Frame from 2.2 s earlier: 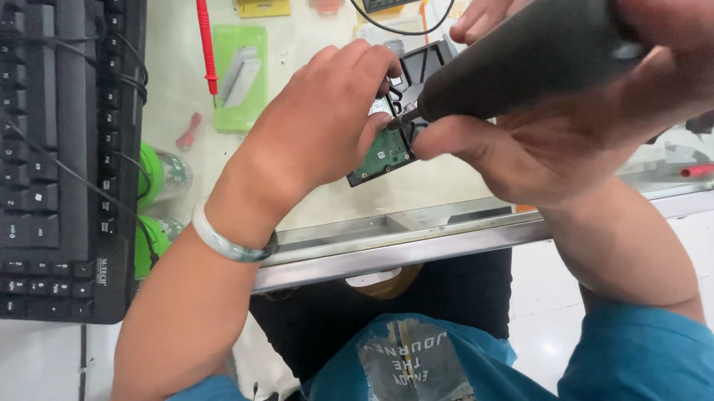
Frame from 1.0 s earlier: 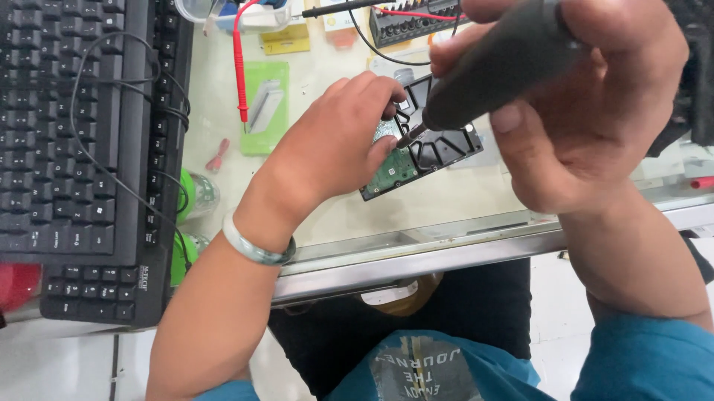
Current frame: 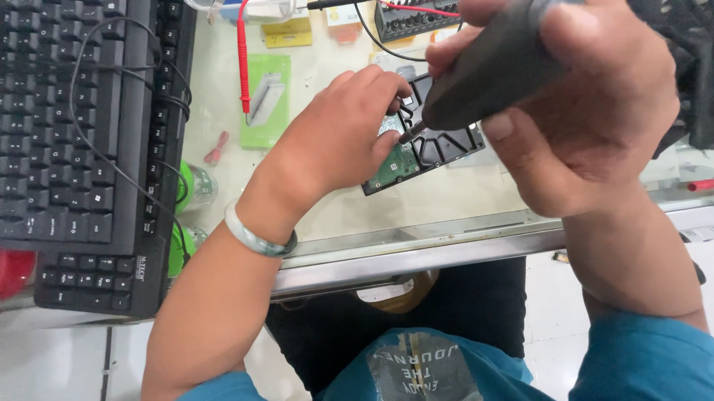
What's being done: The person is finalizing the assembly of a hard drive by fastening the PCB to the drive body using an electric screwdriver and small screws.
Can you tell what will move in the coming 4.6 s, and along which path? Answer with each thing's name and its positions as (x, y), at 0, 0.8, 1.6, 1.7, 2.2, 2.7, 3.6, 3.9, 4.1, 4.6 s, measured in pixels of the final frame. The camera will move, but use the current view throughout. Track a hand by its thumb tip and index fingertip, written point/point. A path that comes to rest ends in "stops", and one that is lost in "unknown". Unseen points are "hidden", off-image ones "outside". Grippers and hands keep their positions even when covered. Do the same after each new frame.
black-handled screwdriver: (485, 72) (508, 61) (484, 79) (471, 86) (490, 79) (483, 70) (506, 67) (499, 69) (501, 71) (508, 78)
left hand: (395, 139)/(404, 101) (392, 138)/(401, 104) (393, 139)/(402, 102) (394, 140)/(399, 105) (394, 139)/(402, 101) (393, 137)/(402, 103) (388, 200)/(404, 124) stops
right hand: (489, 123)/(552, 32) (531, 115)/outside (519, 117)/(550, 41) (484, 129)/(530, 60) (510, 130)/(563, 6) (453, 117)/outside (451, 101)/outside (436, 95)/(593, 7) (438, 89)/(593, 9) (440, 76)/(607, 21)

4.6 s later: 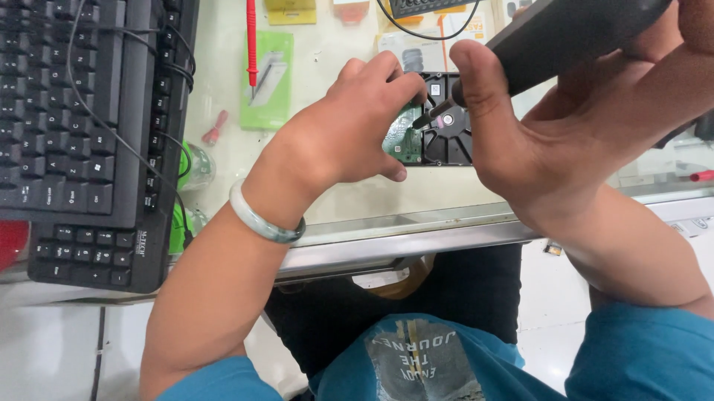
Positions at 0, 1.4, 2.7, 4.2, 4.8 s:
black-handled screwdriver: (541, 47) (507, 53) (524, 69) (551, 66) (532, 68)
hard drive with green PCB: (427, 119) (431, 128) stops
left hand: (402, 182)/(416, 104) (397, 188)/(430, 91) (398, 189)/(418, 112) (394, 192)/(432, 101) (393, 193)/(431, 105)
right hand: (464, 47)/outside (493, 87)/outside (553, 125)/(482, 53) (489, 93)/(535, 28) (465, 112)/outside

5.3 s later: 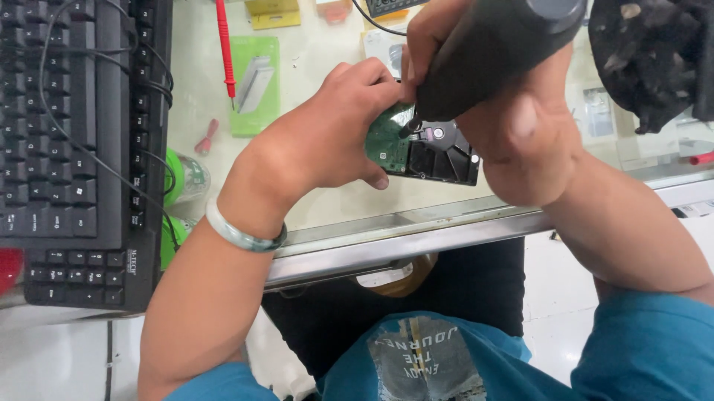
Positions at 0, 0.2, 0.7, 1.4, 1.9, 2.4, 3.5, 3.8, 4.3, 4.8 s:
black-handled screwdriver: (485, 58) (485, 46) (500, 50) (473, 80) (505, 41) (496, 47) (505, 96) (517, 114) (532, 40) (526, 31)
left hand: (383, 192)/(409, 106) (385, 192)/(414, 100) (385, 192)/(415, 100) (386, 193)/(398, 118) (388, 192)/(410, 114) (392, 161)/(398, 131) (390, 155)/(396, 136) (390, 156)/(397, 136) (394, 135)/(389, 133) (393, 134)/(392, 133)
right hand: (493, 130)/(443, 60) (457, 103)/outside (515, 112)/(468, 37) (469, 144)/(439, 39) (425, 83)/(464, 26) (448, 116)/(514, 1) (436, 153)/(465, 62) (419, 187)/(507, 65) (465, 99)/outside (484, 61)/outside

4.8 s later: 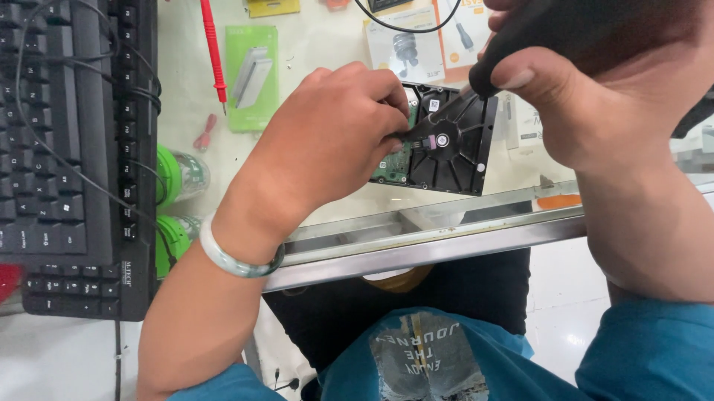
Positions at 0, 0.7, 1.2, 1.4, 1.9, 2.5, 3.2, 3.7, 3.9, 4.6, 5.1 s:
black-handled screwdriver: (541, 33) (549, 44) (572, 38) (549, 49) (551, 41) (552, 36) (559, 33) (560, 25) (552, 31) (584, 4) (450, 123)
left hand: (393, 136)/(392, 135) (390, 129)/(390, 145) (379, 121)/(384, 129) (356, 121)/(356, 124) (360, 130)/(361, 140) (350, 106)/(354, 124) (283, 63)/(283, 72) (291, 67)/(284, 70) (286, 60)/(279, 64) (303, 49)/(300, 46) (403, 86)/(418, 96)
right hand: (492, 65)/outside (496, 91)/outside (643, 9)/(623, 22) (574, 32)/(573, 7) (525, 66)/(534, 5) (532, 52)/outside (533, 62)/outside (563, 35)/outside (557, 40)/outside outside (414, 77)/(429, 82)

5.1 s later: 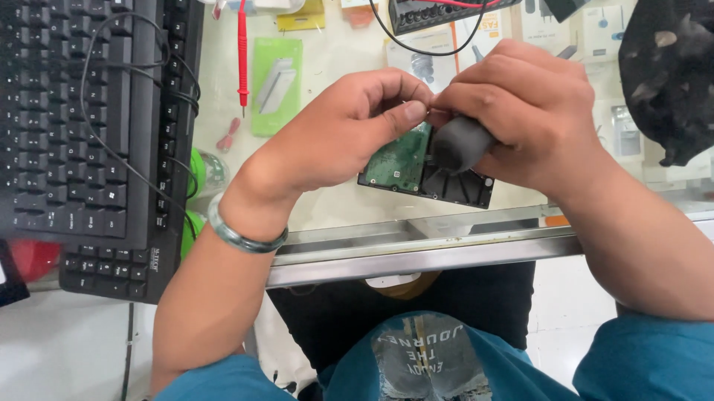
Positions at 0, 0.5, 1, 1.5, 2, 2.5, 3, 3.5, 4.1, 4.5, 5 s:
black-handled screwdriver: (462, 143) (454, 155) (446, 137) (448, 129) (445, 145) (422, 187) (433, 132) (437, 146) (436, 144) (414, 146) (410, 125)
left hand: (421, 107)/(434, 116) (406, 111)/(411, 113) (365, 102)/(382, 100) (389, 110)/(376, 99) (416, 130)/(415, 68) (368, 129)/(362, 100) (375, 126)/(374, 108) (373, 126)/(373, 108) (361, 117)/(371, 111) (352, 111)/(370, 113) (344, 116)/(369, 114)
right hand: (432, 100)/(445, 105) (419, 119)/(433, 119) (451, 126)/(432, 125) (448, 122)/(430, 116) (421, 116)/(431, 119) (416, 163)/(414, 166) (440, 146)/(429, 134) (435, 149)/(423, 140) (433, 153)/(423, 137) (423, 159)/(414, 142) (422, 142)/(411, 127)

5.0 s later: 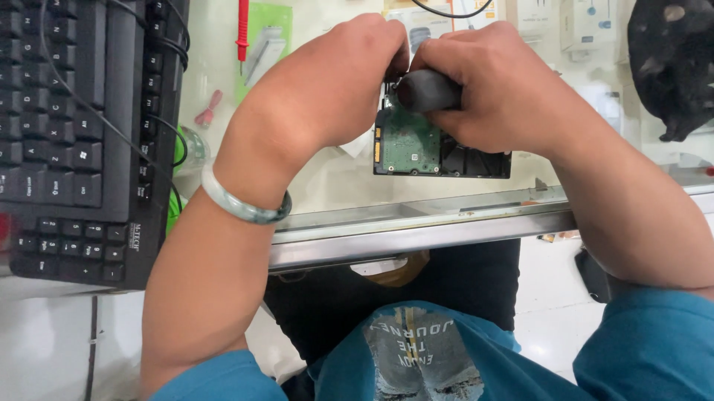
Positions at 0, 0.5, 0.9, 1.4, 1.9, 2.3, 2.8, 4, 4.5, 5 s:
black-handled screwdriver: (427, 91) (424, 76) (424, 66) (427, 65) (421, 56) (419, 59) (421, 50) (428, 51) (527, 51) (628, 50)
left hand: (357, 78)/(385, 77) (363, 84)/(383, 74) (380, 76)/(380, 70) (396, 116)/(384, 73) (392, 111)/(368, 75) (390, 113)/(369, 74) (387, 108)/(369, 74) (297, 24)/(311, 25) (305, 8)/outside (394, 102)/(401, 115)
right hand: (438, 110)/(429, 92) (423, 106)/(431, 85) (422, 102)/(446, 83) (422, 108)/(434, 87) (421, 109)/(438, 83) (421, 111)/(435, 83) (419, 111)/(435, 79) (421, 105)/(430, 89) unknown

